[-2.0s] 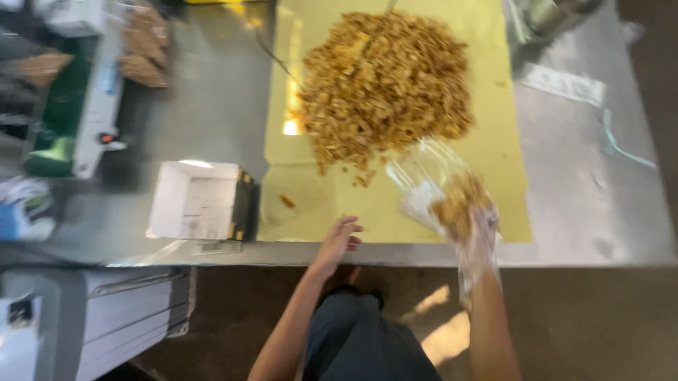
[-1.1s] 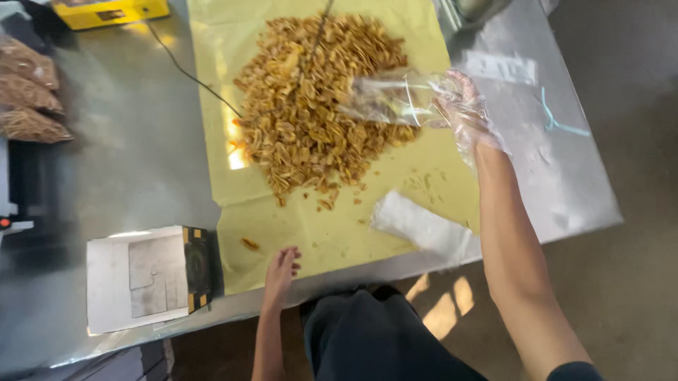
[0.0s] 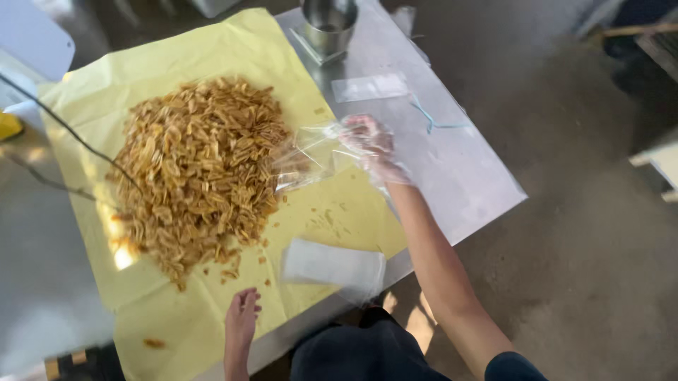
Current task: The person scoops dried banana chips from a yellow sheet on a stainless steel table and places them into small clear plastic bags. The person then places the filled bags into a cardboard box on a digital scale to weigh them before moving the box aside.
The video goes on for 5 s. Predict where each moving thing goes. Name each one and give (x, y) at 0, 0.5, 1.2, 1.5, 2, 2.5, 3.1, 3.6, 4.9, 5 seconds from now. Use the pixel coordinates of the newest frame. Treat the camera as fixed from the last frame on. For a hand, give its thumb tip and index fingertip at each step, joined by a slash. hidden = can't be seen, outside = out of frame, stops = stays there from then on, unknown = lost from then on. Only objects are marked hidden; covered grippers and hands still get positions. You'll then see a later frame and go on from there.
large clear plastic bag: (316, 155) (340, 163) (384, 144) (384, 144) (384, 144) (384, 144) (384, 144) (384, 144) (401, 152) (399, 153)
stack of large plastic bags: (333, 266) (333, 266) (333, 266) (320, 254) (323, 245) (319, 253) (322, 244) (357, 106) (365, 97) (365, 97)
left hand: (251, 289)/(253, 285) (315, 311)/(313, 307) (301, 283)/(296, 287) (304, 269)/(299, 239) (324, 274)/(325, 228) (325, 274)/(322, 230) (323, 250)/(309, 235) (347, 132)/(331, 113) (385, 166)/(369, 168) (379, 163)/(370, 169)
right hand: (338, 127)/(343, 115) (383, 179)/(385, 172) (416, 285)/(415, 287) (445, 312)/(444, 309) (411, 319)/(410, 316) (378, 326)/(377, 325) (421, 288)/(413, 287) (442, 241)/(443, 246) stops

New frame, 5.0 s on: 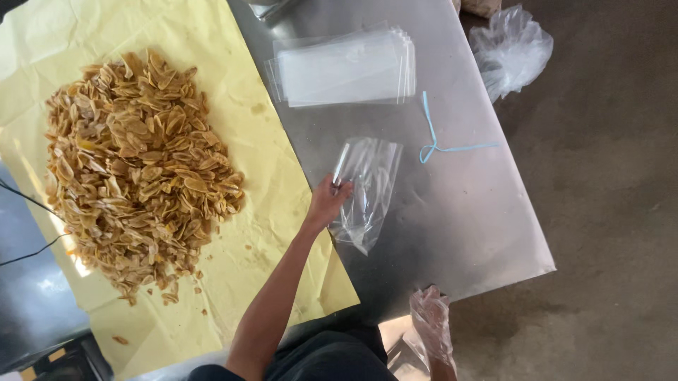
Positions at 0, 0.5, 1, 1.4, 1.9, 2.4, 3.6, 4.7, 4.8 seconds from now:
large clear plastic bag: (367, 190) (347, 179) (371, 198) (376, 105) stops
left hand: (349, 182)/(340, 184) (331, 177)/(319, 164) (296, 242)/(291, 227) (265, 242)/(266, 231) (238, 114)/(223, 90) (217, 24)/outside outside outside outside
right hand: (415, 298)/(421, 300) (402, 265)/(417, 249) (390, 222)/(398, 216) (359, 243)/(359, 229) (367, 247)/(368, 238) (392, 229)/(398, 223) outside outside outside

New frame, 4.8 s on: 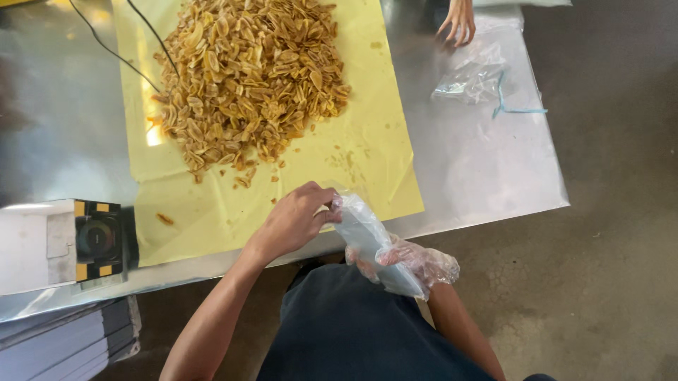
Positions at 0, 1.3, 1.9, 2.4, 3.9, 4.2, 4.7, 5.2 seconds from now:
pack of small plastic bags: (373, 243) (438, 189) (450, 200) (456, 213) (432, 192) (431, 189) (449, 189) (453, 184)
thin bunch of small plastic bags: hidden hidden hidden hidden hidden hidden (332, 141) (326, 211)
left hand: (338, 215)/(335, 207) (277, 203)/(263, 202) (401, 193)/(399, 184) (421, 197)/(410, 187) (399, 170)/(392, 161) (398, 169)/(392, 164) (282, 165)/(276, 149) (291, 225)/(285, 225)
right hand: (380, 261)/(350, 242) (444, 191)/(420, 204) (450, 212)/(425, 225) (456, 207)/(429, 219) (439, 179)/(405, 188) (438, 174)/(402, 187) (458, 179)/(427, 193) (467, 179)/(474, 173)

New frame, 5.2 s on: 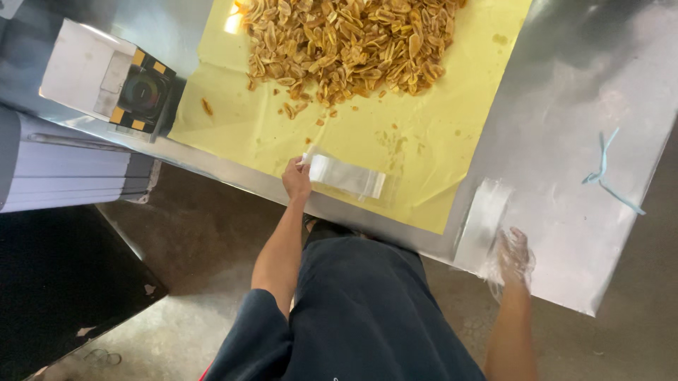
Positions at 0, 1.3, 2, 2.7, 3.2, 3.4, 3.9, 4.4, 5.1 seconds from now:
thin bunch of small plastic bags: (345, 177) (376, 178) stops
small clear plastic bag: hidden (275, 232) (252, 247) (244, 218) (234, 213) (242, 207) (249, 183) (252, 85) (252, 85)
left hand: (309, 163)/(304, 160) (259, 190)/(278, 186) (237, 209)/(248, 210) (242, 201)/(231, 195) (214, 208)/(223, 200) (224, 182)/(234, 186) (236, 199)/(232, 167) (253, 202)/(248, 181) (284, 73)/(278, 72)
right hand: (500, 233)/(513, 231) (286, 193)/(286, 190) (268, 203)/(269, 206) (227, 201)/(247, 187) (257, 216)/(243, 207) (256, 217)/(234, 208) (244, 209)/(257, 187) (268, 187)/(303, 148) (342, 242)/(355, 235)

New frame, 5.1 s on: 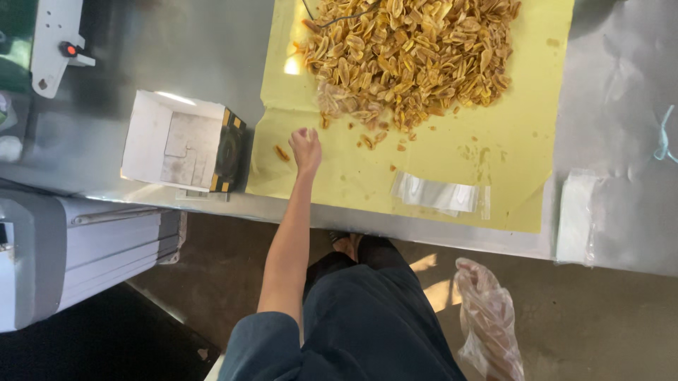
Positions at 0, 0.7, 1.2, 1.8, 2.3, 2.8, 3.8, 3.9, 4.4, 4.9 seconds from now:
small clear plastic bag: (347, 104) (352, 127) (353, 123) (326, 178) (328, 181) (319, 179) (316, 185) (319, 185) (314, 189) (311, 204)
left hand: (315, 129)/(305, 129) (324, 120)/(313, 114) (338, 139)/(344, 135) (321, 173)/(316, 170) (318, 181)/(326, 175) (315, 177)/(321, 177) (322, 209)/(323, 190) (323, 212)/(324, 191) (327, 201)/(329, 193) (322, 198)/(312, 191)
right hand: (458, 275)/(460, 264) (451, 218)/(455, 205) (373, 175)/(388, 156) (321, 185)/(323, 179) (317, 197)/(314, 181) (299, 193)/(306, 176) (327, 214)/(331, 201) (333, 212)/(336, 202) (336, 209)/(341, 197) (326, 210)/(350, 187)

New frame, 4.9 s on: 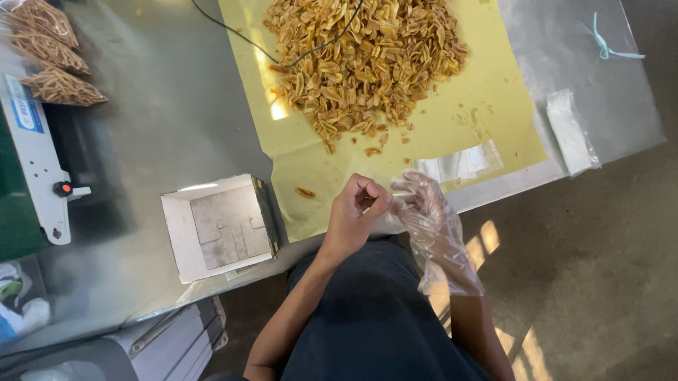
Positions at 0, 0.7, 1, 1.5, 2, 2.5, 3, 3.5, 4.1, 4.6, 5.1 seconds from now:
small clear plastic bag: (383, 206) (387, 169) (392, 159) (401, 153) (385, 144) (364, 177) (361, 160) (379, 113) (392, 111) (364, 132) (376, 123)
handful of banana chips: hidden hidden hidden hidden hidden hidden (388, 117) (401, 83) (401, 87) (365, 131) (377, 122)
left hand: (388, 197)/(378, 195) (371, 203)/(382, 166) (388, 202)/(397, 170) (393, 215)/(408, 187) (389, 210)/(404, 178) (356, 198)/(358, 165) (366, 188)/(357, 161) (380, 137)/(365, 110) (395, 124)/(376, 99) (369, 146)/(351, 123) (383, 138)/(366, 113)
right hand: (396, 207)/(405, 178) (400, 198)/(409, 176) (398, 211)/(401, 187) (405, 184)/(403, 163) (388, 150)/(381, 134) (400, 198)/(397, 186) (407, 98)/(399, 114) (413, 68)/(400, 71) (397, 97)/(397, 73) (434, 103)/(431, 105) (406, 73)/(399, 84)

